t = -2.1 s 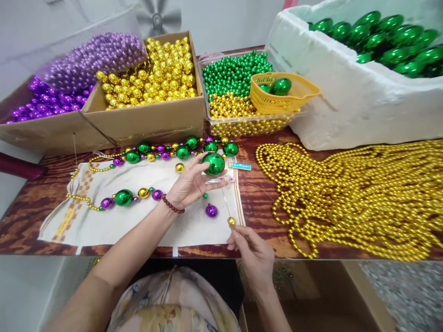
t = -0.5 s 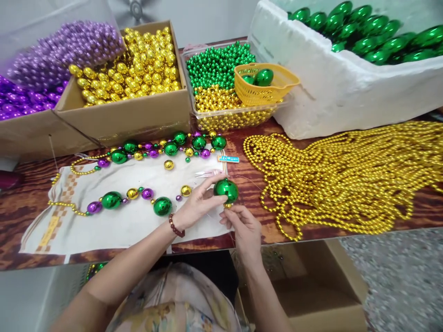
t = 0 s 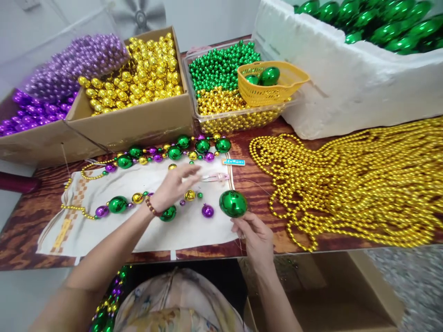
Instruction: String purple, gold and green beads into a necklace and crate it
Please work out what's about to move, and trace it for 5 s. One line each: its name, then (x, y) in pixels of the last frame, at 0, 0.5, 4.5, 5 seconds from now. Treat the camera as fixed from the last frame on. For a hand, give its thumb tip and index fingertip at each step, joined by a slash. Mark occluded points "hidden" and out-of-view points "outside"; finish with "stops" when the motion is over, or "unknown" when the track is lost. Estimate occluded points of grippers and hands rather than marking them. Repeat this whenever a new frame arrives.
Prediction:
left hand: (200, 178)/(205, 171) (188, 176)/(188, 180) (230, 53)/(228, 56) (233, 72)/(231, 70)

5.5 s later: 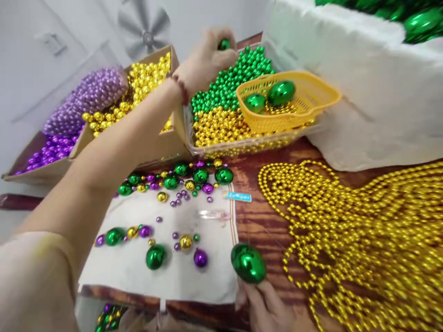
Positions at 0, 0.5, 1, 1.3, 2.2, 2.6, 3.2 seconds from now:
large green bead: (248, 263) (238, 259) (234, 252) (228, 248) (208, 271) (209, 259) (216, 275)
long beading needle: hidden (240, 287) (237, 284) (233, 281) (214, 292) (213, 276) (242, 251)
small gold bead: hidden (240, 280) (236, 272) (232, 269) (217, 301) (216, 284) hidden
handful of small green beads: (224, 44) (195, 199) hidden hidden hidden (164, 229) (164, 229)
small purple bead: hidden hidden hidden hidden (179, 230) (188, 247) hidden
left hand: (232, 61)/(234, 59) (198, 207)/(198, 204) (209, 206)/(206, 205) (205, 203)/(209, 204) (178, 231)/(184, 223) (188, 243)/(197, 231) (239, 262)/(238, 275)
right hand: (246, 281)/(240, 296) (239, 284)/(238, 292) (234, 280)/(234, 282) (230, 279)/(230, 284) (218, 312)/(219, 321) (217, 295)/(216, 299) (243, 261)/(242, 253)

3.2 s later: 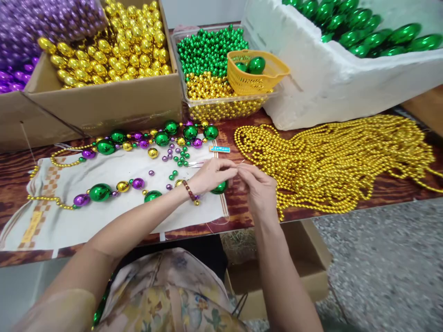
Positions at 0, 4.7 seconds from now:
large green bead: (219, 186) (210, 184)
long beading needle: (239, 164) (254, 146)
left hand: (237, 171)/(235, 181) (159, 82)/(163, 77)
right hand: (241, 169)/(238, 167) (236, 181)/(231, 179)

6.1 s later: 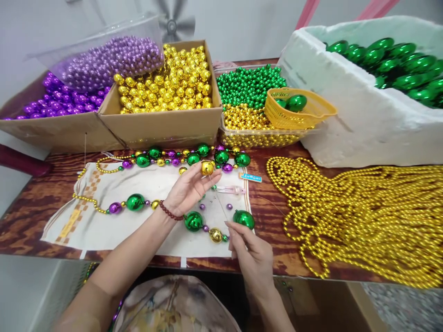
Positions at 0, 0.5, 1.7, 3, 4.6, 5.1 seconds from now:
long beading needle: (221, 207) (220, 207) (244, 179) (219, 201) hidden hidden
medium gold bead: (208, 167) (206, 167) (243, 197) (224, 208) hidden hidden
left hand: (201, 163)/(208, 164) (201, 163)/(205, 164) (202, 206)/(201, 209) (200, 169)/(205, 166) (79, 97)/(85, 99) (104, 108)/(94, 106)
right hand: (231, 230)/(224, 224) (228, 229)/(221, 223) (241, 216)/(238, 211) (232, 223)/(225, 219) unknown

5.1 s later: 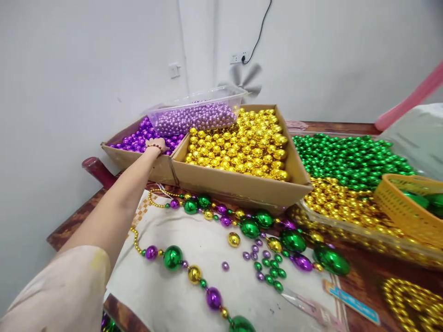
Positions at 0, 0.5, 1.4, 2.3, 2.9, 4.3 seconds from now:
small green bead: hidden hidden (294, 328) outside outside outside
medium purple bead: hidden (216, 193) (280, 267) outside outside (299, 306)
left hand: (172, 149)/(165, 146) (214, 184)/(216, 182) (281, 260)/(284, 250) outside/(342, 324) (275, 253)/(277, 254) (289, 255)/(296, 257)

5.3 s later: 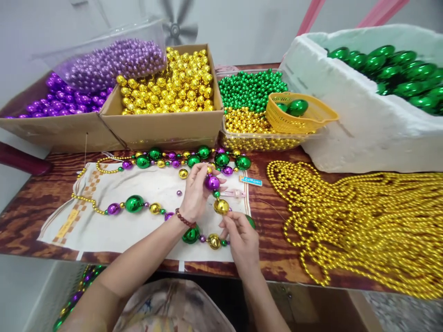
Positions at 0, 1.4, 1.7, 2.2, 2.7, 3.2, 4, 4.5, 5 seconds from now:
long beading needle: (220, 202) (267, 153) (290, 161) (341, 196) outside hidden hidden (327, 133) (255, 171)
partly strung bead necklace: (155, 208) (157, 215) (162, 221) (182, 242) (192, 266) hidden (150, 215) (175, 220) (175, 220)
medium gold bead: (221, 207) (222, 219) (222, 219) (241, 220) (265, 221) (224, 210) (221, 217) stops
small green bead: (217, 194) hidden hidden hidden (278, 222) (244, 220) (210, 219) stops
medium purple bead: (213, 183) (224, 210) (240, 223) (272, 249) (321, 220) (259, 217) (202, 214) (208, 212) (208, 212)
small gold bead: (210, 171) hidden hidden hidden hidden hidden hidden (206, 201) (206, 201)
left hand: (212, 165)/(212, 168) (236, 191)/(236, 198) (252, 201)/(249, 208) (288, 224)/(282, 231) (342, 199)/(339, 205) (233, 194)/(233, 198) (201, 199)/(203, 204) (224, 162)/(219, 159) (223, 159)/(221, 148)
right hand: (223, 215)/(223, 220) (249, 167)/(248, 172) (264, 180)/(262, 184) (338, 191)/(334, 194) outside outside (375, 167)/(366, 169) (277, 192)/(273, 187) (248, 201)/(242, 195)

